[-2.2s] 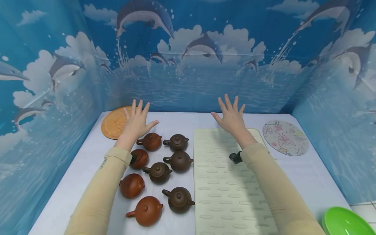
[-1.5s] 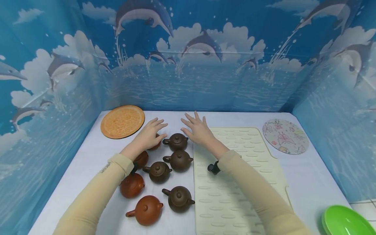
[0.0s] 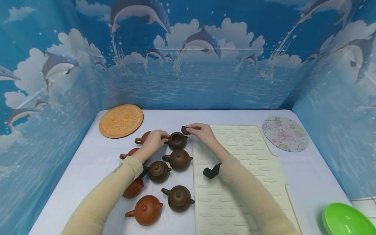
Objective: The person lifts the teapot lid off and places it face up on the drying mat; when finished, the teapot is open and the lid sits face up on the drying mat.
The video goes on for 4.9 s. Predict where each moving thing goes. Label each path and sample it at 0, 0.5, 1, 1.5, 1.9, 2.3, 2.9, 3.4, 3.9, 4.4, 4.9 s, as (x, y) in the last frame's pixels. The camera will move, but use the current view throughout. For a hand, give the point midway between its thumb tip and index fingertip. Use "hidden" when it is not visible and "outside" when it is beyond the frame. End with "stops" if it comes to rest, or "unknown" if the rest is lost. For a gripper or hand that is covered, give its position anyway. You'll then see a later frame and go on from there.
dark brown teapot lid: (185, 131) (205, 129) (209, 133) (207, 136) stops
dark brown teapot lid: (179, 156) (179, 156) (179, 156) (179, 156) (179, 156) (179, 156) (179, 156) (179, 156) (178, 155) (181, 150) (210, 143)
left hand: (175, 138) (175, 138) (175, 138) (175, 138) (175, 137) (174, 137) (175, 151) stops
right hand: (192, 128) (214, 125) (216, 128) (215, 131) (216, 131) (218, 130) (198, 138) (182, 153) (181, 155) (188, 146) (217, 140)

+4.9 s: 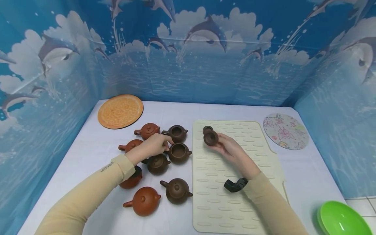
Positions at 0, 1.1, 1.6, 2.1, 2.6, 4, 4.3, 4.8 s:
dark brown teapot lid: (211, 138) (211, 146) stops
dark brown teapot lid: (177, 187) (177, 187) (177, 187) (177, 187) (177, 187) (176, 188) (176, 186) (199, 167)
left hand: (176, 147) (176, 147) (176, 146) (169, 152) (173, 182) stops
right hand: (218, 135) (219, 140) (219, 139) (214, 138) (189, 166) (179, 187) (181, 186) (205, 161)

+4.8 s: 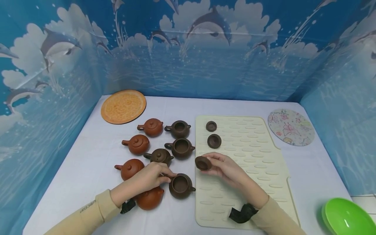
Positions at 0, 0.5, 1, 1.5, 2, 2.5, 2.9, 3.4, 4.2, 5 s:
dark brown teapot lid: (203, 163) (220, 158) (217, 161) stops
dark brown teapot lid: (160, 155) (160, 155) (160, 155) (160, 155) (160, 155) (160, 155) (160, 155) (159, 157) (159, 155) (199, 130)
left hand: (179, 178) (179, 178) (179, 178) (179, 178) (163, 155) (158, 150) (159, 152) stops
right hand: (209, 158) (226, 153) (223, 155) (223, 152) (202, 143) (170, 148) (163, 154) (163, 156) (164, 153) (206, 125)

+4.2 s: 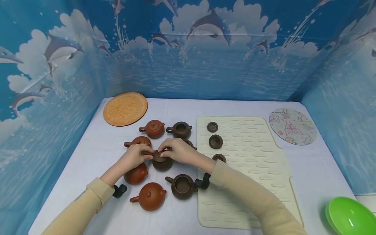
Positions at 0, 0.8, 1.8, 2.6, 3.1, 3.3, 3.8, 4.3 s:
dark brown teapot lid: (160, 156) (199, 131) (229, 126) stops
left hand: (160, 155) (160, 156) (160, 156) (159, 155) (154, 181) (152, 190) (148, 195) (147, 195)
right hand: (165, 153) (206, 125) (238, 121) (240, 120) (201, 140) (182, 160) (152, 194) (151, 198)

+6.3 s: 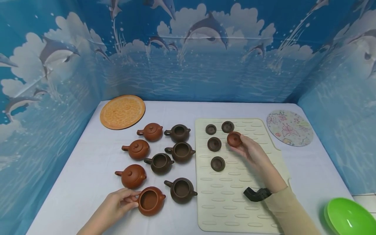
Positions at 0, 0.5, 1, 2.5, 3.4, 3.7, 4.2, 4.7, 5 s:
red clay teapot lid: (132, 174) (132, 174) (132, 174) (132, 174) (130, 175) (130, 175) (127, 175) (149, 165) (193, 154)
left hand: (146, 200) (146, 199) (146, 199) (128, 167) (130, 172) (130, 172) (128, 173) (131, 172) (131, 172)
right hand: (243, 134) (244, 139) (244, 140) (141, 165) (134, 174) (134, 174) (132, 170) (158, 160) (201, 151)

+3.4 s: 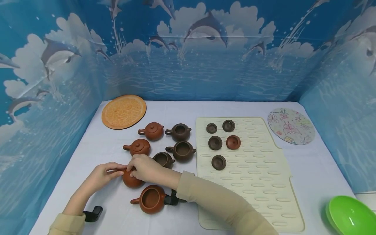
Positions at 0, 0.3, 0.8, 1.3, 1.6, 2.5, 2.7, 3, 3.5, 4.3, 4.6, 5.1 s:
red clay teapot lid: (132, 174) (132, 174) (129, 174) (149, 164) (193, 153) (238, 158) (239, 161) stops
left hand: (132, 171) (132, 171) (130, 172) (133, 171) (133, 171) (132, 171) (132, 171) (133, 171) (132, 170) (131, 144) (132, 135) (136, 138)
right hand: (135, 173) (135, 173) (133, 169) (159, 159) (202, 150) (248, 152) (248, 154) (249, 155) (253, 153) (205, 133) (168, 135) (144, 143)

